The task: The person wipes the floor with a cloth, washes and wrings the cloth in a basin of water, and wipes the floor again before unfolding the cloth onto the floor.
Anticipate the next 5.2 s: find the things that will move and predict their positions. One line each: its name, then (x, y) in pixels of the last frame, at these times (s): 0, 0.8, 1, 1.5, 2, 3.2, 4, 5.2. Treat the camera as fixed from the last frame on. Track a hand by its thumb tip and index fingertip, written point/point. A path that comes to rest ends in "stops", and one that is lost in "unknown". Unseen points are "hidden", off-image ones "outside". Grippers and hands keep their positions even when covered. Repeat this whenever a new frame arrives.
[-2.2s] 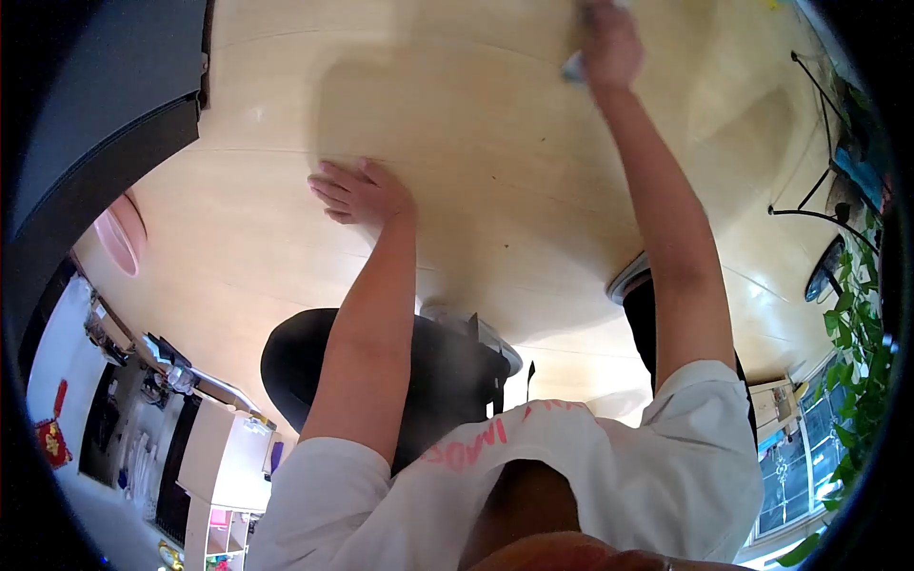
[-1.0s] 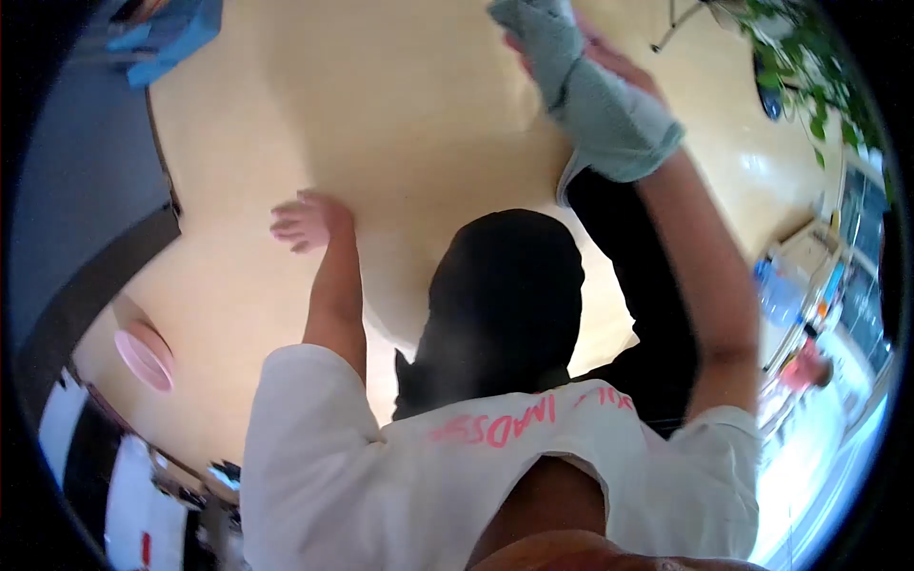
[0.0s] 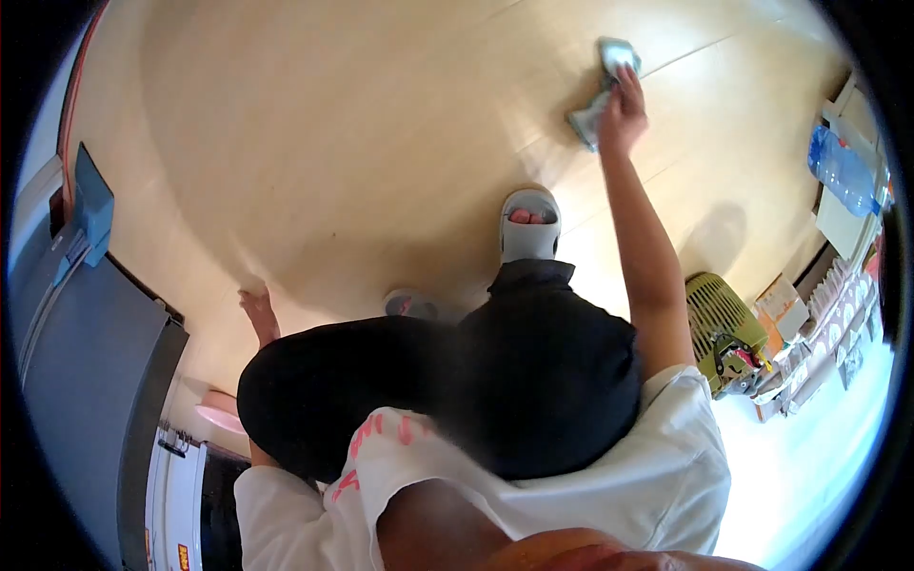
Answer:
green and white cloth: (606, 91) (624, 58) (412, 118) (532, 92) (322, 195) (367, 201) (319, 153) (174, 169)
left hand: (263, 286)/(241, 286) (270, 307)/(244, 291) (268, 315)/(242, 293) (356, 351)/(359, 349) (368, 376)/(369, 367) (226, 305)/(225, 292) (243, 338)/(242, 327) (271, 358)/(271, 350)
right hand: (616, 91)/(620, 70) (629, 58)/(626, 35) (435, 139)/(421, 119) (530, 98)/(521, 72) (342, 189)/(316, 183) (368, 196)/(360, 176) (310, 148)/(315, 123) (174, 169)/(166, 162)

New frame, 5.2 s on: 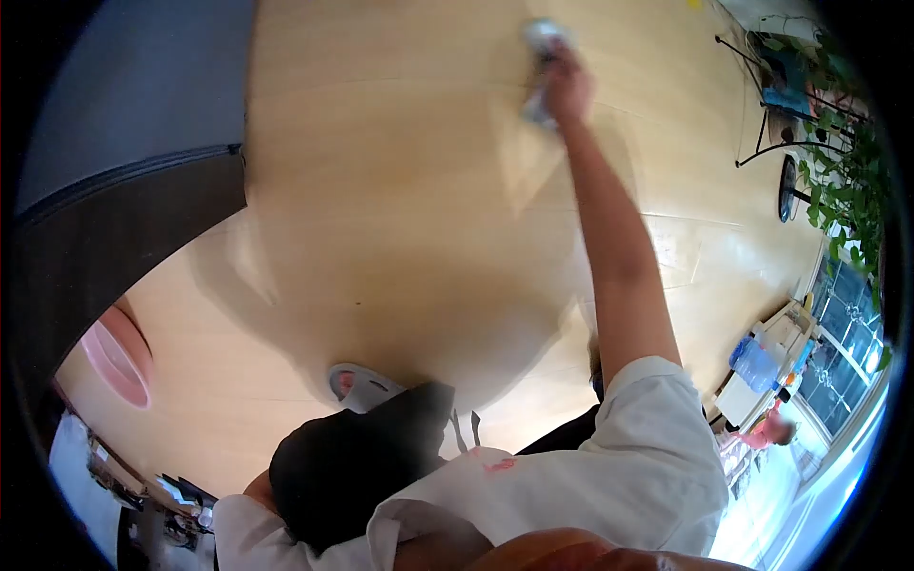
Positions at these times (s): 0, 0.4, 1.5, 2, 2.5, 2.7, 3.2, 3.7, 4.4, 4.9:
green and white cloth: (544, 69) (378, 220) (647, 289) (658, 213) (640, 270) (660, 281) (447, 243) (530, 270) (516, 285) (497, 248)
left hand: (352, 336)/(350, 325) (347, 334)/(346, 323) (445, 346)/(447, 340) (443, 350)/(448, 350) (427, 355)/(434, 346) (438, 355)/(441, 350) (432, 356)/(440, 350) (225, 298)/(202, 295) (219, 294)/(193, 295) (217, 297)/(191, 297)
right hand: (553, 72)/(550, 56) (394, 233)/(385, 218) (659, 292)/(663, 289) (666, 217)/(665, 205) (648, 281)/(651, 266) (669, 277)/(675, 266) (454, 263)/(453, 242) (537, 280)/(542, 257) (528, 285)/(533, 253) (511, 247)/(526, 214)

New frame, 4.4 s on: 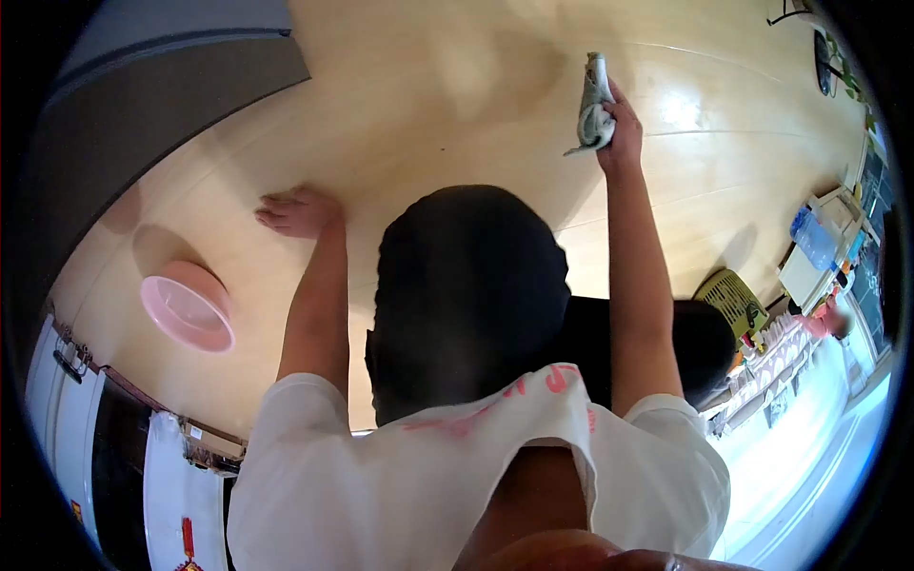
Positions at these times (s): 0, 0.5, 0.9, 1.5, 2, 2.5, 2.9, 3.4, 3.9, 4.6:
green and white cloth: (594, 107) (570, 74) (426, 53) outside (361, 4) (379, 108) (473, 118) (290, 215) (371, 239) (424, 217)
left hand: (290, 188)/(262, 200) (288, 192)/(260, 203) (288, 193)/(259, 202) (290, 193)/(260, 203) (292, 192)/(261, 202) (290, 194)/(261, 202) (293, 203)/(265, 204) (334, 283)/(304, 283) (441, 401)/(436, 383) (302, 284)/(296, 280)
right hand: (607, 104)/(603, 77) (583, 70)/(588, 41) (436, 60)/(425, 40) outside outside (403, 116)/(378, 107) (478, 126)/(469, 100) (292, 212)/(277, 212) (349, 239)/(302, 217) (408, 203)/(367, 173)

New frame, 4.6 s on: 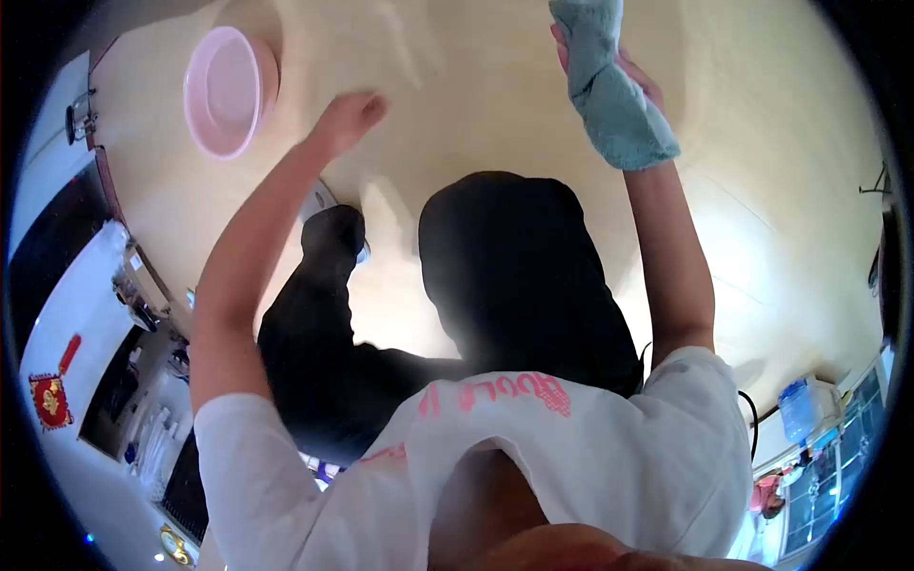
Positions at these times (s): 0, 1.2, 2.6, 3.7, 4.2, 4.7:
green and white cloth: (608, 83) (221, 243) (209, 416) (309, 473) (331, 464) (338, 427)
left hand: (383, 111)/(378, 107) (167, 258)/(187, 222) (199, 439)/(200, 418) (321, 488)/(321, 468) (314, 474)/(325, 462) (375, 478)/(377, 465)
right hand: (615, 53)/(583, 19) (193, 213)/(179, 157) (177, 405)/(162, 362) (283, 477)/(289, 457) (285, 466)/(304, 451) (314, 436)/(321, 422)

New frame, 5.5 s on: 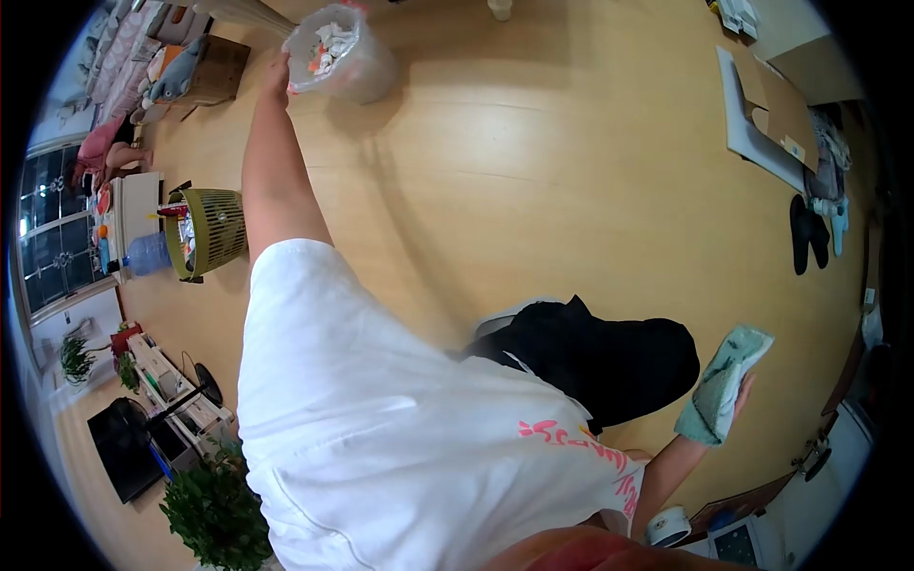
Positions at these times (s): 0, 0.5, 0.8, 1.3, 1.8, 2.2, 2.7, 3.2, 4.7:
green and white cloth: (721, 385) (691, 459) (649, 493) (598, 488) (625, 465) (625, 468) (622, 466) (629, 473) (630, 479)
left hand: (293, 51)/(288, 51) (326, 57)/(319, 54) (519, 135)/(519, 140) (749, 341)/(733, 338) (663, 477)/(665, 470) (648, 480)/(647, 475) (629, 468)/(632, 462) (638, 478)/(643, 482) (640, 481)/(635, 478)
right hand: (747, 378)/(744, 355) (697, 454)/(714, 444) (661, 509)/(675, 508) (601, 498)/(609, 489) (624, 475)/(622, 476) (610, 461)/(611, 456) (621, 478)/(614, 472) (615, 477)/(609, 488) (631, 460)/(630, 471)

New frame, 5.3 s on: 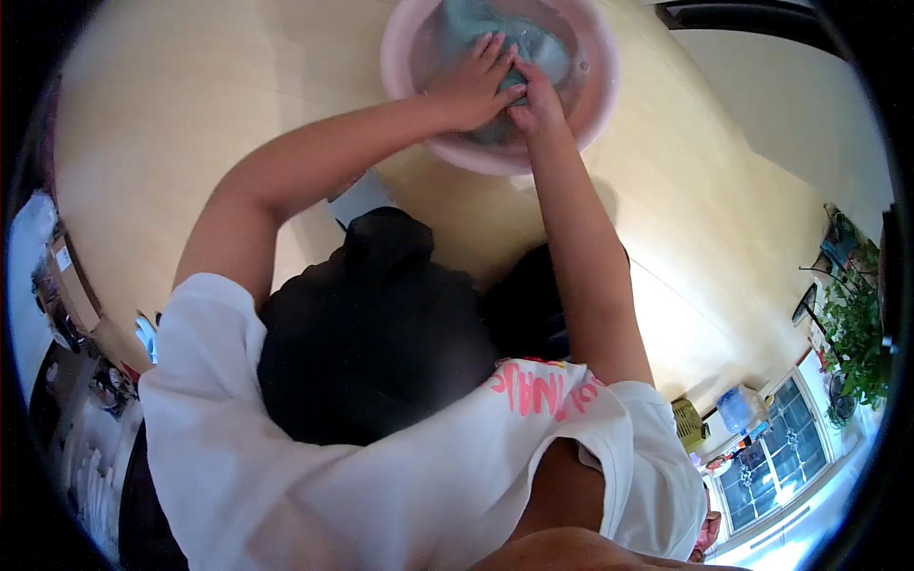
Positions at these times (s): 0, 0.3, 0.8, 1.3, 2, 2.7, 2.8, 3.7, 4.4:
green and white cloth: (508, 57) (510, 74) (509, 86) (507, 82) (509, 86) (502, 74) (503, 75) (513, 74) (497, 74)
left hand: (519, 91)/(504, 41) (488, 76)/(490, 33) (524, 81)/(539, 43) (476, 42)/(490, 10) (520, 73)/(543, 43) (501, 113)/(538, 73) (497, 109)/(535, 65) (523, 91)/(543, 61) (476, 27)/outside
right hand: (516, 59)/(507, 55) (548, 73)/(534, 63) (540, 79)/(522, 71) (544, 86)/(525, 77) (540, 86)/(530, 70) (527, 95)/(518, 80) (528, 94)/(520, 79) (526, 91)/(523, 78) (537, 77)/(555, 61)

